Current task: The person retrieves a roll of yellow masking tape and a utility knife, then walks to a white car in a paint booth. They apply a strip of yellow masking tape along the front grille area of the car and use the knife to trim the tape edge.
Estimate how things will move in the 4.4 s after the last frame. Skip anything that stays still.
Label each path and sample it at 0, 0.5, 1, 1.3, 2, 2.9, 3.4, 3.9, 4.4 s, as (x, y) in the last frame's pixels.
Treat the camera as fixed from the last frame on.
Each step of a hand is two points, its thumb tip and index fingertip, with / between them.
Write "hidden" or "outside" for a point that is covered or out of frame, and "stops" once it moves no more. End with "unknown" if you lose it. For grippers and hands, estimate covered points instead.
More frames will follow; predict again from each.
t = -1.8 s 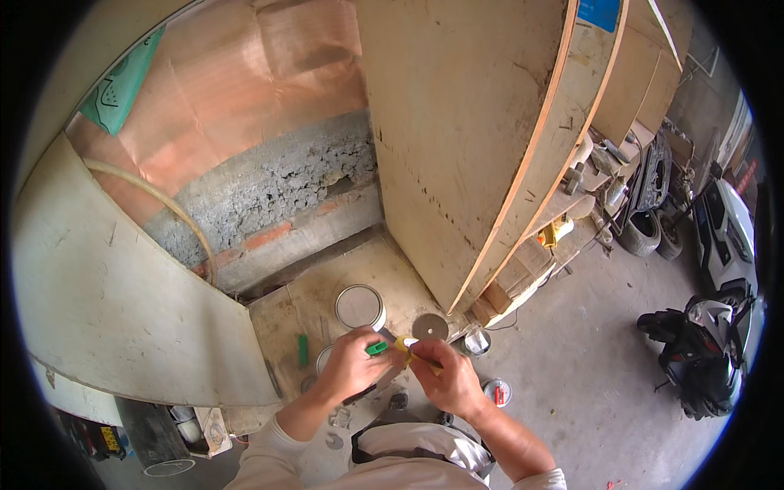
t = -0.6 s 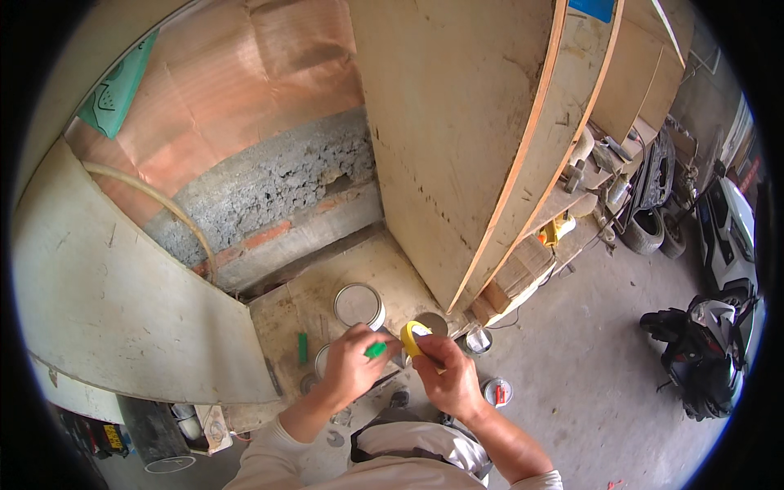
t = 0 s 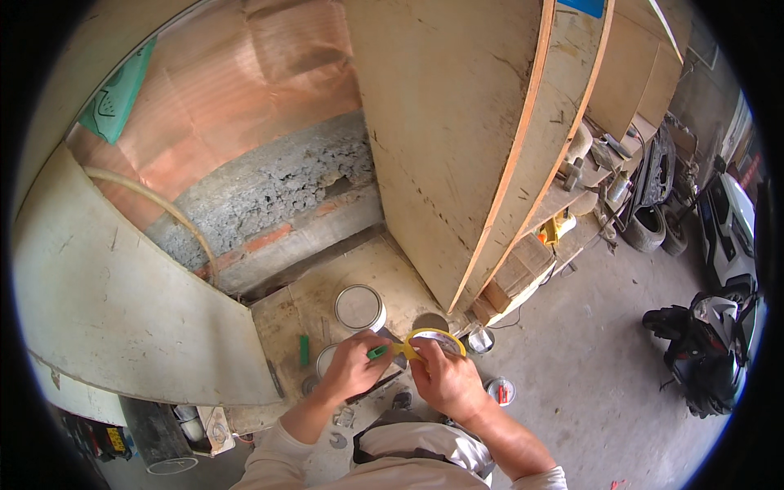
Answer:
roll of yellow masking tape: (436, 343) (418, 351) (410, 352) (419, 346) (415, 347) (421, 357) (434, 333) (437, 339) (426, 368)
steel utility knife blade: (432, 359) (433, 359) (432, 361) (431, 361) (429, 363) (438, 358) (434, 365) (430, 374) (426, 384)
green plastic blade case: (377, 353) (377, 357) (384, 355) (380, 352) (393, 366) (391, 355) (395, 353) (390, 347) (380, 338)
left hand: (390, 351)/(389, 346) (396, 358)/(398, 342) (393, 352)/(392, 342) (396, 360)/(395, 352) (390, 365)/(400, 343) (409, 365)/(410, 358) (416, 357)/(417, 342) (406, 346)/(404, 340) (410, 346)/(416, 351)
right hand: (416, 363)/(416, 345) (420, 362)/(423, 345) (410, 364)/(417, 348) (416, 360)/(425, 345) (413, 365)/(419, 350) (426, 359)/(432, 346) (426, 351)/(434, 339) (423, 360)/(430, 336) (448, 352)/(434, 353)

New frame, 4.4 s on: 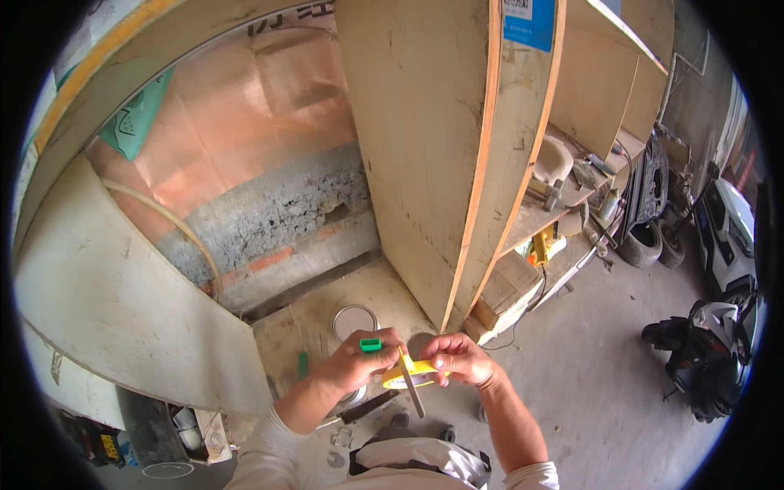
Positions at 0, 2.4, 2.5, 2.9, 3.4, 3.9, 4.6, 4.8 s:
roll of yellow masking tape: (413, 375) (410, 330) (410, 330) (420, 350) (461, 278) (415, 343) (441, 366) (482, 299)
steel utility knife blade: (412, 388) (441, 314) (444, 313) (451, 311) (453, 341) (440, 327) (437, 327) (459, 353)
green plastic blade case: (370, 345) (385, 318) (386, 319) (397, 318) (406, 348) (374, 320) (400, 334) (409, 352)
left hand: (397, 352)/(403, 358) (402, 311)/(400, 310) (405, 311)/(403, 310) (412, 313)/(411, 309) (416, 341)/(422, 332) (397, 313)/(398, 316) (402, 327)/(407, 320) (412, 345)/(422, 337)
right hand: (432, 359)/(420, 361) (416, 382)/(441, 325) (403, 384)/(439, 326) (410, 382)/(438, 337) (520, 265)/(487, 235) (431, 370)/(445, 315) (459, 385)/(470, 337) (546, 286)/(514, 252)

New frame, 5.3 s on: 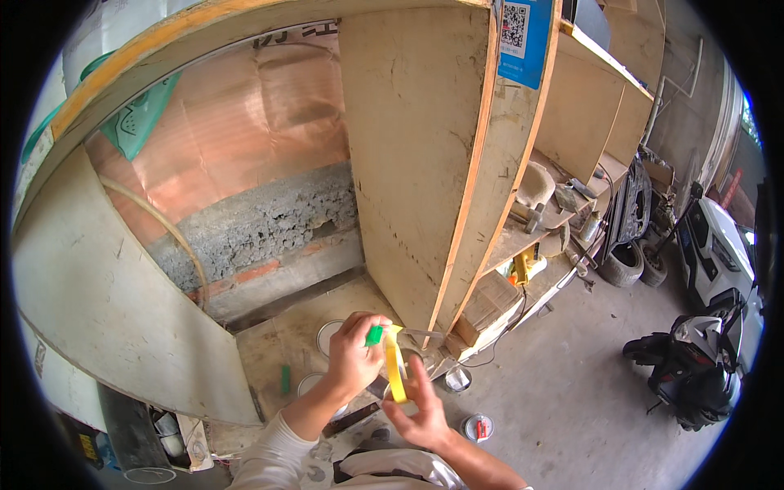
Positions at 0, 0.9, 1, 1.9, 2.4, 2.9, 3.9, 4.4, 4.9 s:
roll of yellow masking tape: (396, 371) (407, 358) (412, 365) (429, 317) (431, 331) (403, 357) (432, 345) (435, 366) (457, 314)
steel utility knife blade: (419, 332) (424, 326) (424, 329) (445, 361) (433, 342) (418, 323) (436, 339) (432, 332) (430, 373)
green plastic blade case: (374, 336) (375, 334) (379, 336) (375, 349) (370, 336) (381, 349) (384, 344) (400, 370) (378, 383)
left hand: (385, 331)/(386, 325) (392, 326)/(391, 321) (391, 327)/(392, 320) (403, 351)/(404, 349) (392, 337)/(393, 339) (389, 333)/(389, 326) (407, 346)/(408, 355) (404, 354)/(403, 341) (407, 372)/(407, 364)
right hand: (388, 405)/(412, 358) (396, 387)/(426, 348) (398, 394)/(423, 354) (470, 310)/(434, 283) (451, 303)/(442, 329) (406, 351)/(387, 368) (420, 371)/(426, 356) (449, 365)/(442, 357) (502, 304)/(470, 277)

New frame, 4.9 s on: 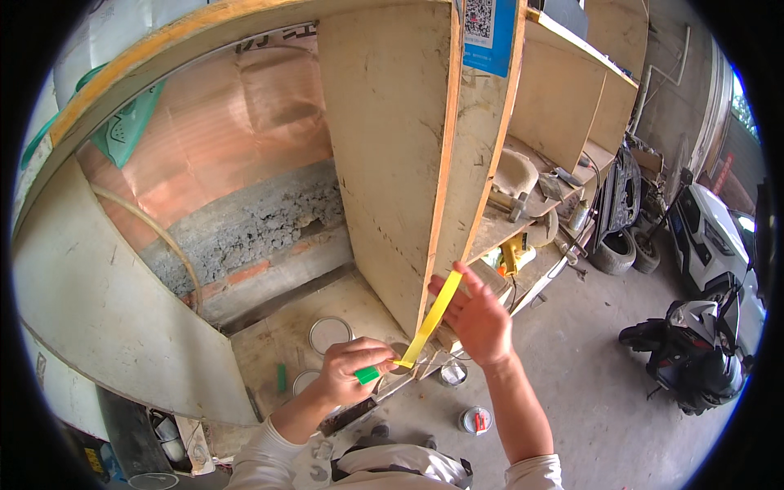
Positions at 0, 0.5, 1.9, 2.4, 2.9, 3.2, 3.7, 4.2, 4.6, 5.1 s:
roll of yellow masking tape: (441, 303) (382, 375) (427, 358) (429, 352) (435, 352) (421, 360) (430, 374) (485, 388) (563, 414) (631, 470)
steel utility knife blade: (416, 363) (408, 321) (418, 323) (420, 323) (424, 325) (397, 316) (413, 325) (451, 331) (556, 372) (645, 437)
green plastic blade case: (366, 374) (362, 342) (376, 349) (380, 339) (391, 348) (376, 334) (394, 342) (442, 341) (542, 385) (628, 447)
left hand: (394, 362)/(393, 354) (384, 328)/(382, 320) (399, 343)/(398, 336) (402, 345)/(404, 338) (411, 355)/(408, 343) (396, 340)/(394, 338) (418, 342)/(411, 347) (464, 354)/(465, 348) (557, 396)/(556, 396) (632, 453)/(626, 458)
right hand: (484, 291)/(453, 266) (386, 388)/(392, 343) (408, 382)/(410, 359) (417, 377)/(415, 354) (418, 373)/(419, 361) (403, 385)/(403, 374) (434, 352)/(418, 351) (500, 360)/(490, 364) (553, 416)/(564, 412) (624, 466)/(636, 461)

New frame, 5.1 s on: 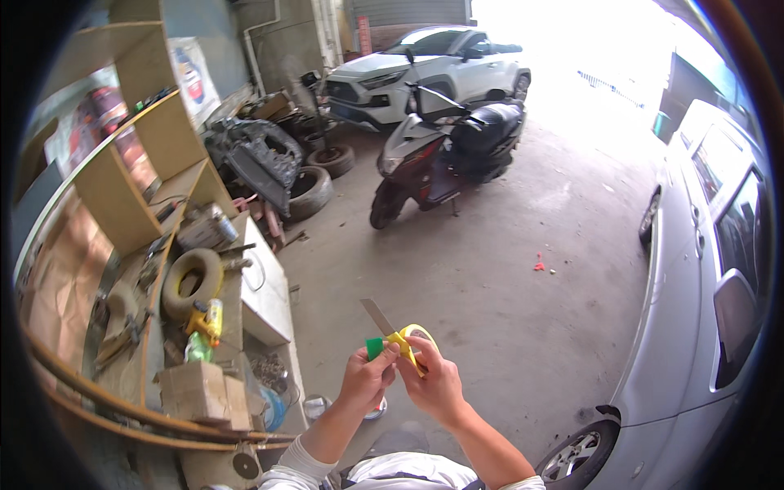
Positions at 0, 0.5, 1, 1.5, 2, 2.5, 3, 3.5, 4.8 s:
roll of yellow masking tape: (418, 349) (492, 257) (530, 223) (567, 169) (605, 164) (622, 153) (633, 143) (632, 140) hidden
steel utility knife blade: (381, 321) (477, 241) (508, 181) (554, 157) (598, 156) (619, 147) (630, 138) (635, 137) hidden
green plastic blade case: (375, 349) (473, 258) (503, 191) (553, 164) (594, 158) (614, 146) (626, 136) (626, 130) (603, 159)
left hand: (392, 343)/(393, 353) (485, 259)/(485, 266) (512, 193)/(513, 197) (561, 166)/(559, 171) (601, 161)/(601, 164) (619, 148)/(619, 150) (631, 139)/(631, 140) (625, 127)/(630, 133) (606, 158)/(606, 162)
right hand: (401, 360)/(409, 340) (494, 265)/(494, 265) (535, 217)/(535, 219) (563, 172)/(562, 169) (603, 165)/(602, 166) (620, 152)/(619, 153) (632, 143)/(631, 143) (637, 140)/(636, 140) (618, 128)/(617, 129)

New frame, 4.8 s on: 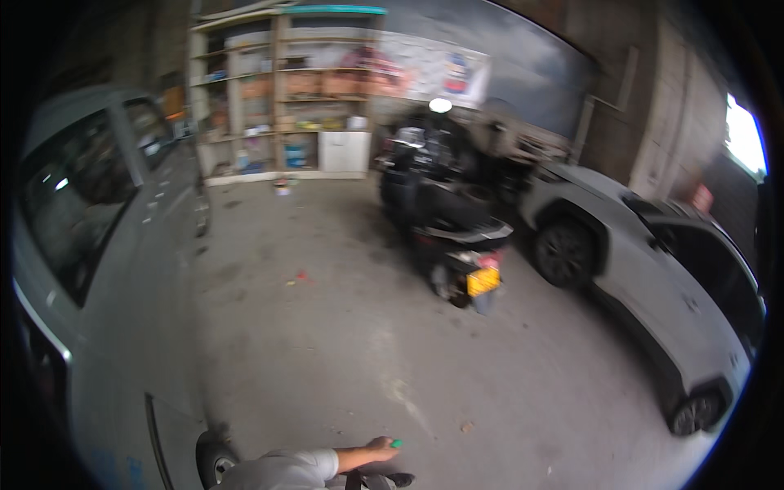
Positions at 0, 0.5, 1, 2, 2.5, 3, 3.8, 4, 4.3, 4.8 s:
left hand: (396, 452)/(389, 453) (238, 280)/(233, 279) (353, 325)/(351, 328) unknown
right hand: outside (454, 442)/(454, 443) (461, 427)/(453, 432) unknown

